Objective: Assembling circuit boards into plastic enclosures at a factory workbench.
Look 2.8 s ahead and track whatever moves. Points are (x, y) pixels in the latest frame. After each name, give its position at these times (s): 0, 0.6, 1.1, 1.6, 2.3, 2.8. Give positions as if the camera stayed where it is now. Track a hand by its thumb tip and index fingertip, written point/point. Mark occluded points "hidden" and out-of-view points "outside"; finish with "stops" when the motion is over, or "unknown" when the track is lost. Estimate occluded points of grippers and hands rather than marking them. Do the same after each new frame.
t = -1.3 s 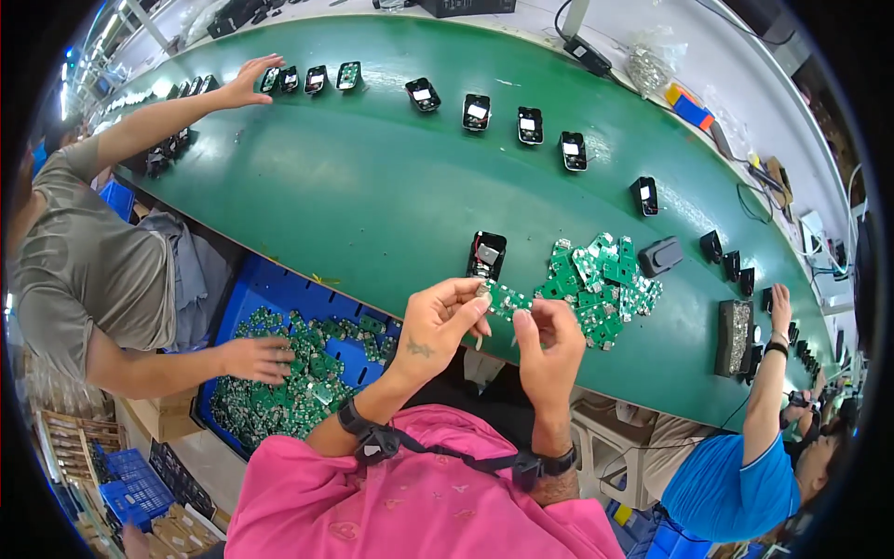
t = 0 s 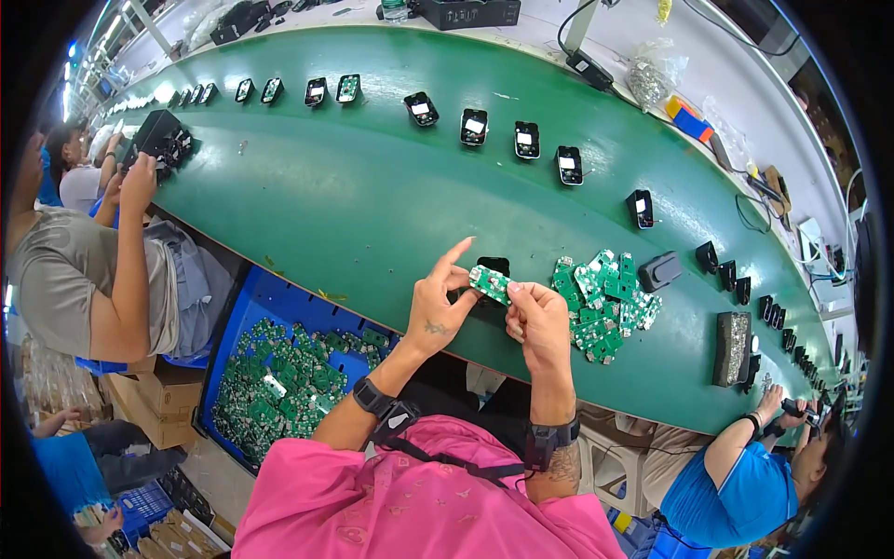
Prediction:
green circuit board: (490, 284) (486, 288) (490, 276) (495, 291) (500, 303) (466, 344)
black plastic enclosure: (492, 278) (492, 278) (495, 281) (500, 289) (488, 313) (441, 337)
left hand: (478, 293)/(466, 240) (469, 306)/(470, 239) (484, 297)/(490, 249) (493, 303)/(498, 259) (500, 326)/(501, 267) (453, 365)/(441, 297)
right hand: (513, 284)/(512, 298) (503, 285)/(508, 298) (510, 272)/(515, 280) (518, 293)/(525, 282) (518, 299)/(516, 295) (485, 360)/(489, 361)

